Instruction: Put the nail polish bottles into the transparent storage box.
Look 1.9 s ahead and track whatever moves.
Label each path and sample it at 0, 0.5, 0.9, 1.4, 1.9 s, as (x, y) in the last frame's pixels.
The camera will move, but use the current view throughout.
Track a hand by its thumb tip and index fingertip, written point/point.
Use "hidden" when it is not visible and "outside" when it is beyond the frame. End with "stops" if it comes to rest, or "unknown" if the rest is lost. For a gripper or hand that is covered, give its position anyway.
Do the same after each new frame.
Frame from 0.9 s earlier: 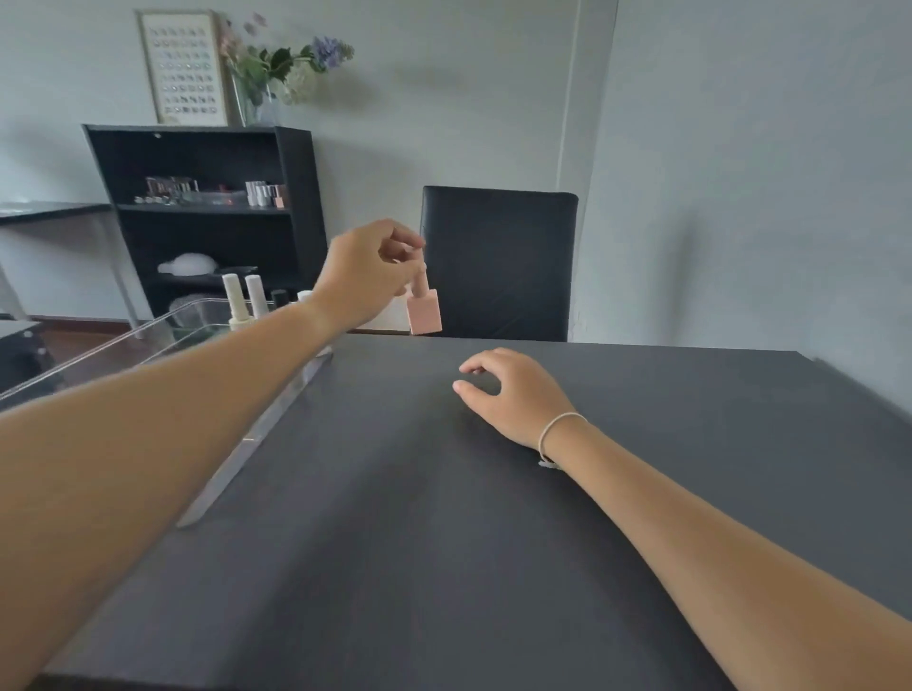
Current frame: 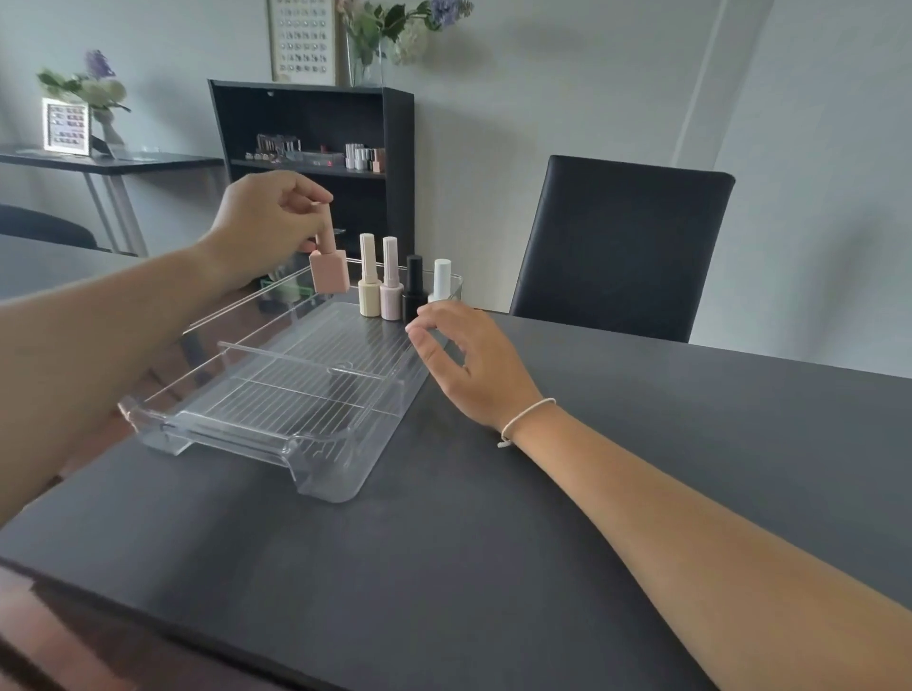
square peach-pink nail polish bottle: (329, 265) (333, 284) (344, 291) stops
left hand: (319, 214)/(329, 196) (322, 241)/(337, 229) (335, 251)/(348, 238) (338, 251)/(351, 239) (339, 249)/(345, 223)

